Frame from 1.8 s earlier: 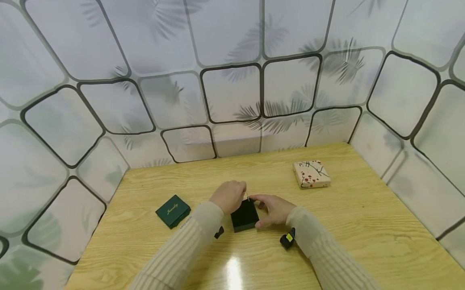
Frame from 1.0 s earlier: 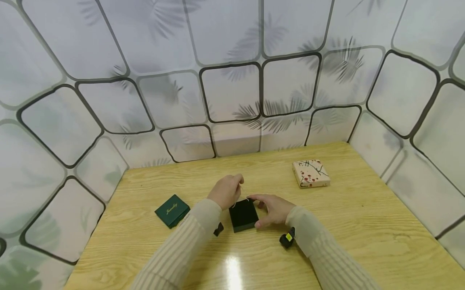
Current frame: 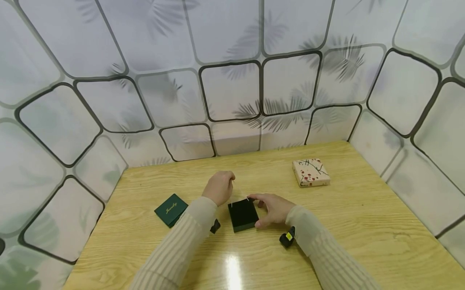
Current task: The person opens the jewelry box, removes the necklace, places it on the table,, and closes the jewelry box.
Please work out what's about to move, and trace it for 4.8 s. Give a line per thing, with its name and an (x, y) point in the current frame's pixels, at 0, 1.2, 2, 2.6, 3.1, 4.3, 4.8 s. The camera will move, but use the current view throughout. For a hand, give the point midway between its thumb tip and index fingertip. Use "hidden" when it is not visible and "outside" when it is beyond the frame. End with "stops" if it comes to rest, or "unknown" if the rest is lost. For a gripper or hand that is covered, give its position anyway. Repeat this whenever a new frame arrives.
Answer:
thin chain necklace: (235, 193) (228, 194) (222, 191) (218, 191) (216, 192) stops
left hand: (233, 180) (225, 176) (211, 166) (202, 166) (195, 164) (197, 159) (198, 162)

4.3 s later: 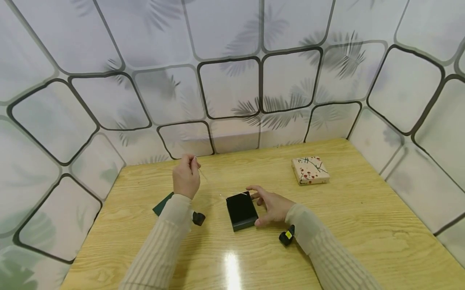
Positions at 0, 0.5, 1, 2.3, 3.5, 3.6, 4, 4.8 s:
thin chain necklace: (214, 188) (213, 190) (215, 193) (213, 190) (233, 175) (233, 173) (236, 170) (212, 173)
left hand: (196, 158) (197, 160) (199, 161) (194, 157) (225, 143) (225, 141) (222, 136) (204, 146)

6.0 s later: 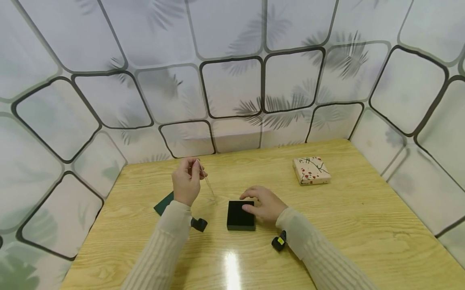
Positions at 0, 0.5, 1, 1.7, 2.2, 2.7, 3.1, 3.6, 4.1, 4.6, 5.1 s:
thin chain necklace: (210, 189) (208, 190) (209, 188) (206, 187) (207, 189) (206, 197) (205, 197) (208, 192) (208, 183) (212, 180) (214, 178)
left hand: (200, 162) (199, 164) (202, 162) (201, 162) (200, 166) (201, 173) (199, 173) (202, 168) (204, 160) (209, 159) (211, 159)
right hand: (241, 204) (237, 215) (243, 213) (247, 212) (247, 210) (248, 210) stops

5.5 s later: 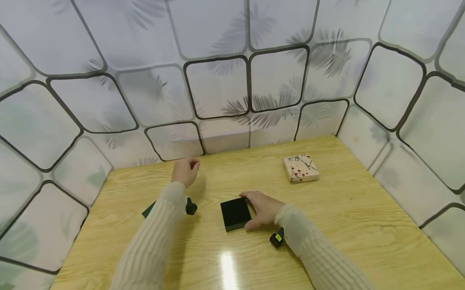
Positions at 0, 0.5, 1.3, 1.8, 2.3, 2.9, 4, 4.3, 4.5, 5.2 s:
green jewelry box lid with gold lettering: (148, 211) (148, 211) (148, 211) (148, 211) (148, 211) hidden (162, 211) stops
left hand: (200, 163) (202, 164) (203, 165) (204, 163) (203, 164) (195, 161) (162, 200) (158, 210) (157, 215) (156, 219)

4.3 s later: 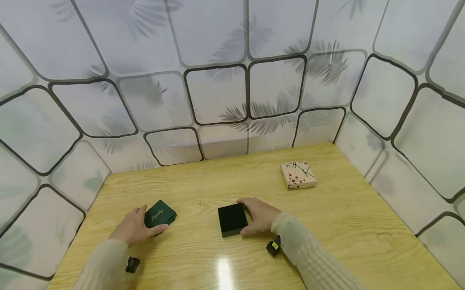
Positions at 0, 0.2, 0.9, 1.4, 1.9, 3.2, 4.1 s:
green jewelry box lid with gold lettering: (160, 217) (160, 217) (159, 217) (161, 216) (174, 205) (218, 201) (231, 214)
left hand: (156, 215) (154, 220) (153, 224) (155, 222) (168, 210) (209, 204) (222, 215)

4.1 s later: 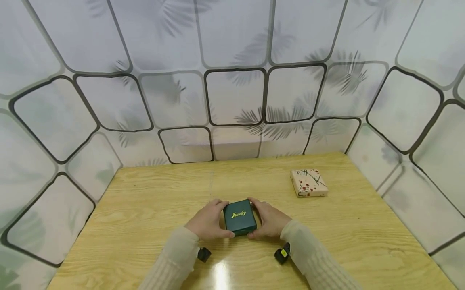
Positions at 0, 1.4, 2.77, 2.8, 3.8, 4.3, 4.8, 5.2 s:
green jewelry box lid with gold lettering: (240, 217) (242, 219) (242, 219) (241, 218) (228, 195) (227, 189) (226, 184) (226, 183)
jewelry box base with black insert: (242, 230) (243, 232) (243, 231) (243, 231) (229, 207) (228, 199) (227, 195) (227, 194)
left hand: (232, 217) (235, 220) (234, 219) (234, 218) (221, 200) (220, 193) (219, 188) (219, 187)
right hand: (247, 215) (248, 216) (248, 217) (248, 216) (235, 194) (232, 187) (231, 182) (231, 182)

